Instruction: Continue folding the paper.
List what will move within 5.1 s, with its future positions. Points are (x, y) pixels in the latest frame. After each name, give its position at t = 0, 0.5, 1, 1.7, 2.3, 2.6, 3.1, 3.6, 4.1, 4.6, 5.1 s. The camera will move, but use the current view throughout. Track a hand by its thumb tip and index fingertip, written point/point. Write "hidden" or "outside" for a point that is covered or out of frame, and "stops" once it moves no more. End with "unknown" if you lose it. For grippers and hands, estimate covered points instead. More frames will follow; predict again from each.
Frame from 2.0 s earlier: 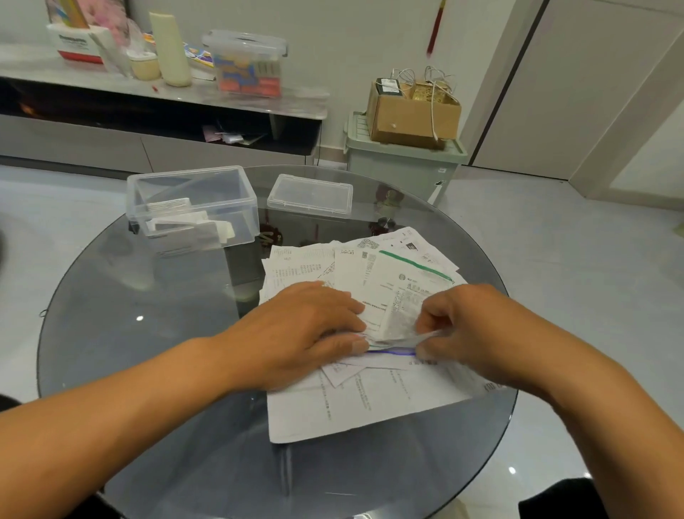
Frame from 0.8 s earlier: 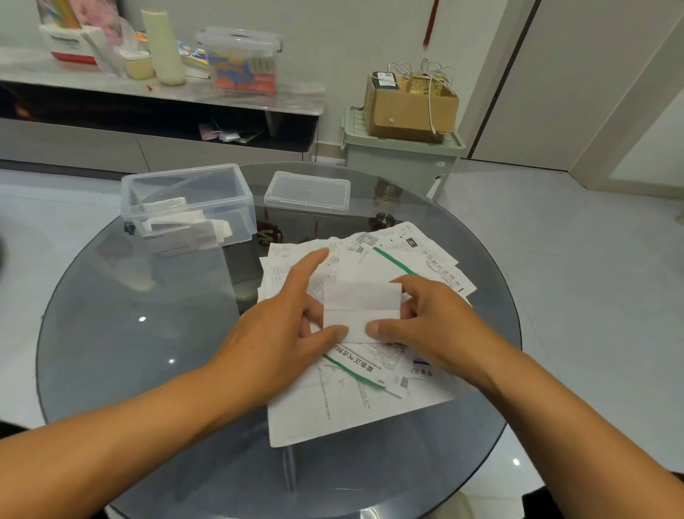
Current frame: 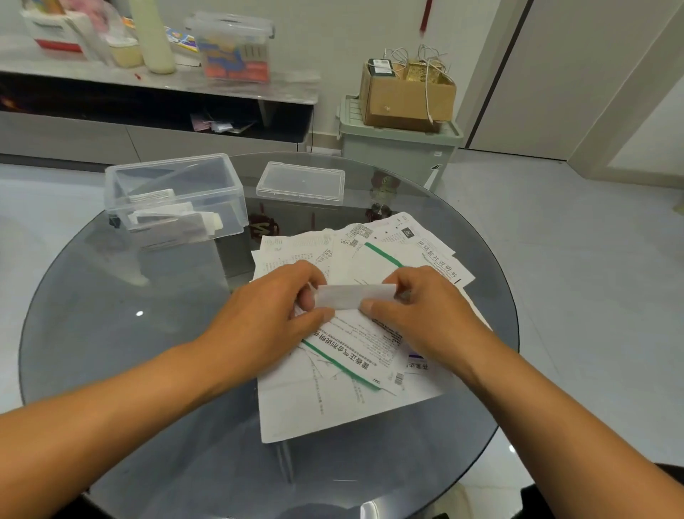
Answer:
small white leaflet: (355, 296) (335, 300) (326, 284) (247, 288) (200, 283) (169, 280) stops
green-striped leaflet: (363, 326) (363, 326) (363, 326) (363, 326) (355, 314) (363, 300) (368, 315) (344, 347) (350, 313) (347, 316) (353, 319)
left hand: (335, 309)/(323, 296) (329, 302)/(315, 286) (321, 281)/(326, 305) (264, 292)/(264, 304) (248, 266)/(220, 252) (313, 344)/(326, 292) (308, 365)/(323, 318) (312, 356)/(322, 344) (325, 338)/(318, 279) (322, 327)/(331, 325) (336, 336)/(336, 313)
right hand: (362, 298)/(380, 300) (346, 290)/(368, 307) (337, 276)/(344, 274) (308, 280)/(305, 259) (330, 363)/(330, 307) (339, 347)/(342, 322) (327, 378)/(342, 373) (332, 353)/(343, 357) (365, 330)/(375, 284) (355, 376)/(348, 328) (356, 326)/(366, 298)

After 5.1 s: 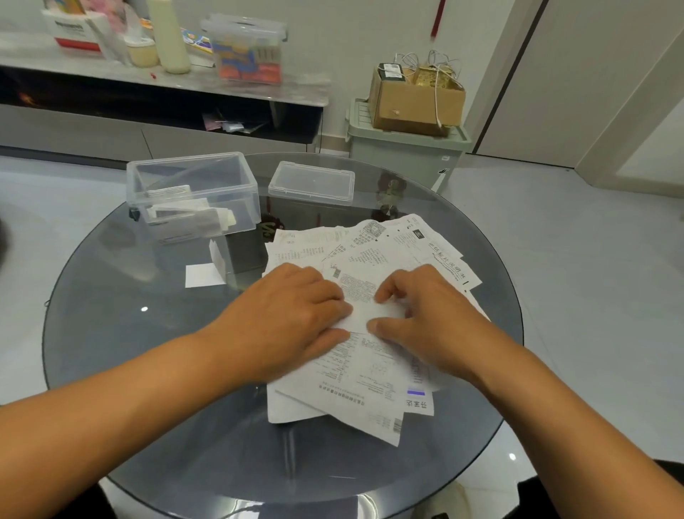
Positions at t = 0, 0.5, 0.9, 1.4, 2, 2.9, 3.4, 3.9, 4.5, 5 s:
green-striped leaflet: (363, 314) (342, 278) (307, 288) (216, 318) (197, 277) stops
white leaflet with black print: (353, 366) (353, 366) (353, 366) (353, 366) (336, 360) (367, 337) (369, 325) (365, 321) (372, 317) (362, 276)
left hand: (346, 330)/(345, 309) (328, 266)/(337, 287) (307, 273)/(326, 287) (231, 296)/(222, 315) (195, 241)/(184, 231) (316, 333)/(290, 347) (333, 307)/(321, 302) (333, 335)/(362, 321) (353, 332)/(352, 311) (343, 266)/(340, 292)
right hand: (364, 321)/(375, 295) (365, 272)/(356, 260) (343, 271)/(330, 252) (324, 293)/(318, 303) (304, 341)/(330, 265) (375, 269)/(355, 287) (368, 273)/(384, 260) (362, 310)/(362, 281) (375, 319)/(381, 285) (389, 270)/(390, 268)

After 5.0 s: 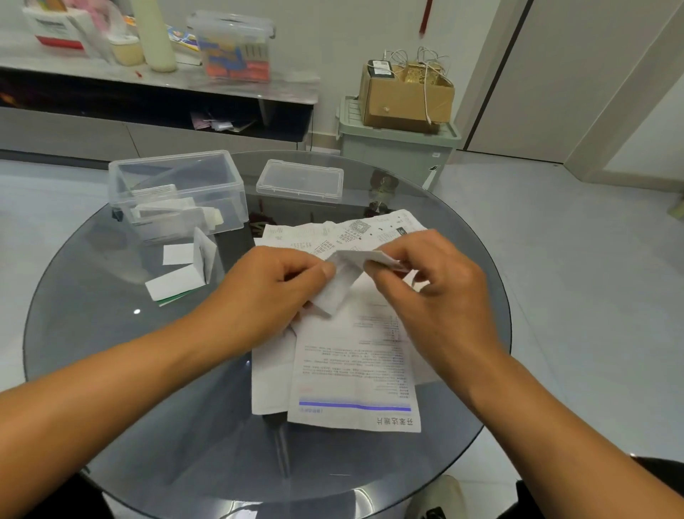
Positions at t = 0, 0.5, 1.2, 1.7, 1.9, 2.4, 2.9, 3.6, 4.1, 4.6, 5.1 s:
white leaflet with black print: (347, 273) (316, 313) (179, 317) (173, 312) stops
blue-striped leaflet: (355, 358) (355, 358) (355, 358) (357, 357) (353, 319) (349, 310) (352, 315) (335, 299) (297, 300) (237, 325) hidden
leaflet with blue dot and QR code: hidden hidden hidden hidden hidden hidden hidden hidden hidden (366, 277) (386, 267)
left hand: (331, 263)/(329, 290) (316, 298)/(327, 310) (183, 292)/(167, 288) (312, 356)/(328, 337) (327, 336)/(318, 340) (332, 337)/(334, 269) (328, 304)/(310, 326) (329, 319)/(329, 310) (328, 320)/(294, 280) (243, 295)/(207, 331) (244, 342)/(261, 310)
right hand: (376, 266)/(377, 265) (327, 282)/(334, 255) (332, 316)/(327, 297) (372, 290)/(347, 292) (369, 264)/(354, 280) (367, 321)/(376, 259) (364, 318)/(376, 318) (340, 275)/(349, 238) (316, 298)/(316, 320) (299, 283)/(298, 313) (298, 324)/(306, 271)

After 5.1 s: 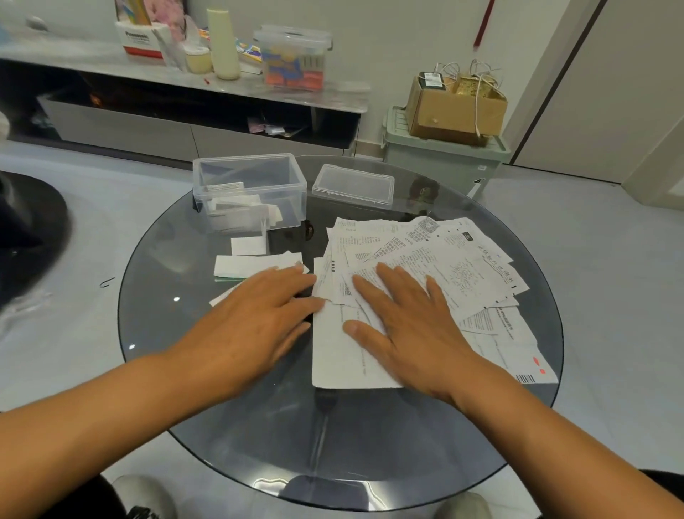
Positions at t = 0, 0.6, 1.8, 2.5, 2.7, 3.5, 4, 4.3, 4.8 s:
leaflet with blue dot and QR code: (438, 273) (437, 274) (407, 289) (413, 293) (416, 293) (402, 319) (376, 292) (376, 305) (364, 300)
left hand: (298, 331)/(315, 303) (329, 287)/(341, 240) (384, 312)/(367, 225) (374, 316)/(407, 284) (394, 306)/(377, 308) (392, 333)/(388, 303) (372, 304)/(370, 254) (370, 316)/(367, 292) (353, 315)/(344, 317)
right hand: (350, 319)/(357, 271) (395, 309)/(397, 306) (420, 299)/(430, 282) (398, 352)/(416, 293) (419, 331)/(417, 300) (425, 296)/(442, 266) (393, 306)/(385, 257) (387, 324)/(372, 289) (365, 288)/(375, 288)

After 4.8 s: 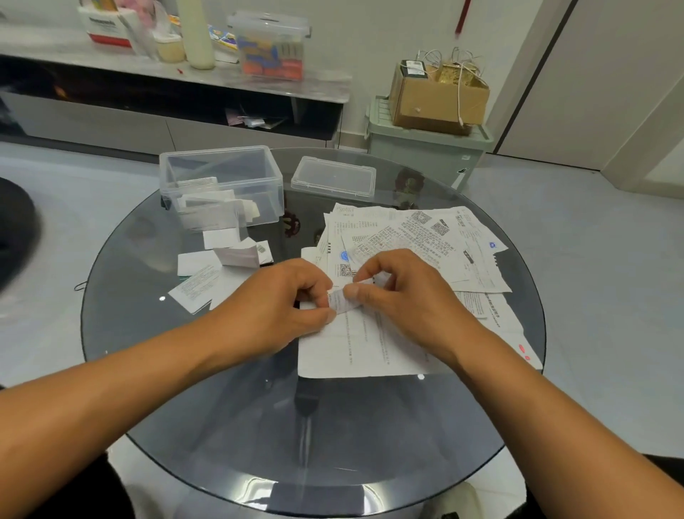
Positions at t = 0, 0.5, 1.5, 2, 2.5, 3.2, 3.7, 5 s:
green-striped leaflet: (197, 262) (197, 262) (197, 262) (197, 262) (197, 262) hidden hidden (236, 259)
white leaflet with black print: (198, 288) (198, 288) hidden hidden (218, 269) (251, 277) (247, 292) hidden
blue-striped leaflet: (235, 270) (235, 270) (238, 256) (250, 302) hidden hidden hidden hidden
leaflet with blue dot and QR code: (344, 297) (340, 296) (283, 256) (245, 279) (266, 285) (288, 237) (271, 254) (283, 256)
left hand: (334, 313)/(323, 316) (326, 310)/(342, 282) (257, 277)/(267, 259) (250, 289)/(263, 296) (214, 291)/(185, 266) (243, 276)/(246, 272) (256, 280)/(256, 266) (229, 273)/(212, 260)
right hand: (345, 285)/(356, 284) (329, 310)/(339, 284) (278, 250)/(284, 260) (246, 294)/(262, 294) (264, 290)/(282, 290) (276, 236)/(276, 237) (249, 254)/(242, 261) (279, 253)/(289, 266)

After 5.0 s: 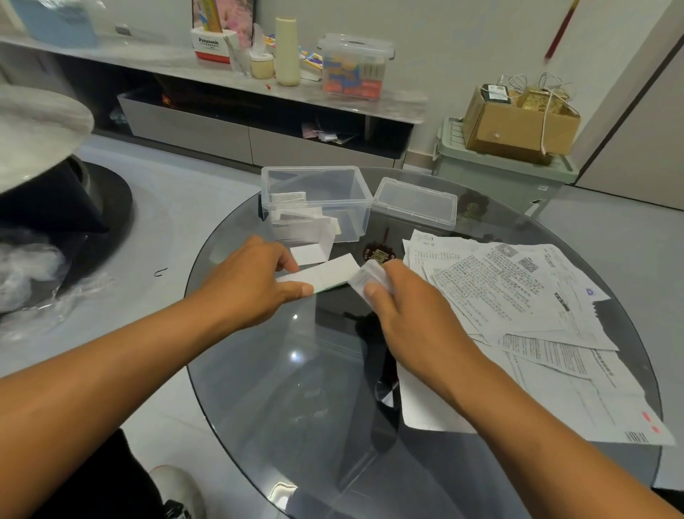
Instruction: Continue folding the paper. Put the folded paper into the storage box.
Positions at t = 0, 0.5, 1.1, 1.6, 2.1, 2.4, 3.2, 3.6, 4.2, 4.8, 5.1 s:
small white leaflet: (310, 251) (310, 251) (310, 251) (310, 251) (330, 247) (325, 238) hidden hidden hidden hidden hidden
green-striped leaflet: (321, 276) (343, 281) (328, 278) hidden hidden hidden hidden hidden hidden hidden hidden
leaflet with blue dot and QR code: (371, 280) (397, 262) (362, 279) (385, 275) (384, 274) (383, 271) (363, 268) (392, 251) (382, 225) (333, 240) hidden
clear plastic storage box: (315, 203) (315, 203) (315, 203) (315, 203) (315, 203) (315, 203) (315, 203) (316, 200) (349, 289) (344, 288) (332, 284)
left hand: (312, 288)/(297, 273) (328, 293)/(330, 279) (327, 260)/(345, 275) (336, 267)/(340, 281) (330, 242)/(321, 261) (325, 248)/(309, 258) (347, 273)/(343, 251) (285, 215)/(294, 200) (332, 341)/(333, 271) (320, 327)/(333, 285) (310, 318)/(316, 251)
right hand: (368, 278)/(376, 292) (395, 246)/(384, 250) (359, 268)/(353, 278) (384, 265)/(392, 227) (374, 264)/(379, 271) (378, 253)/(378, 256) (360, 275)/(352, 256) (387, 241)/(386, 251) (377, 223)/(378, 231) (366, 251)/(363, 262) (340, 258)/(347, 263)

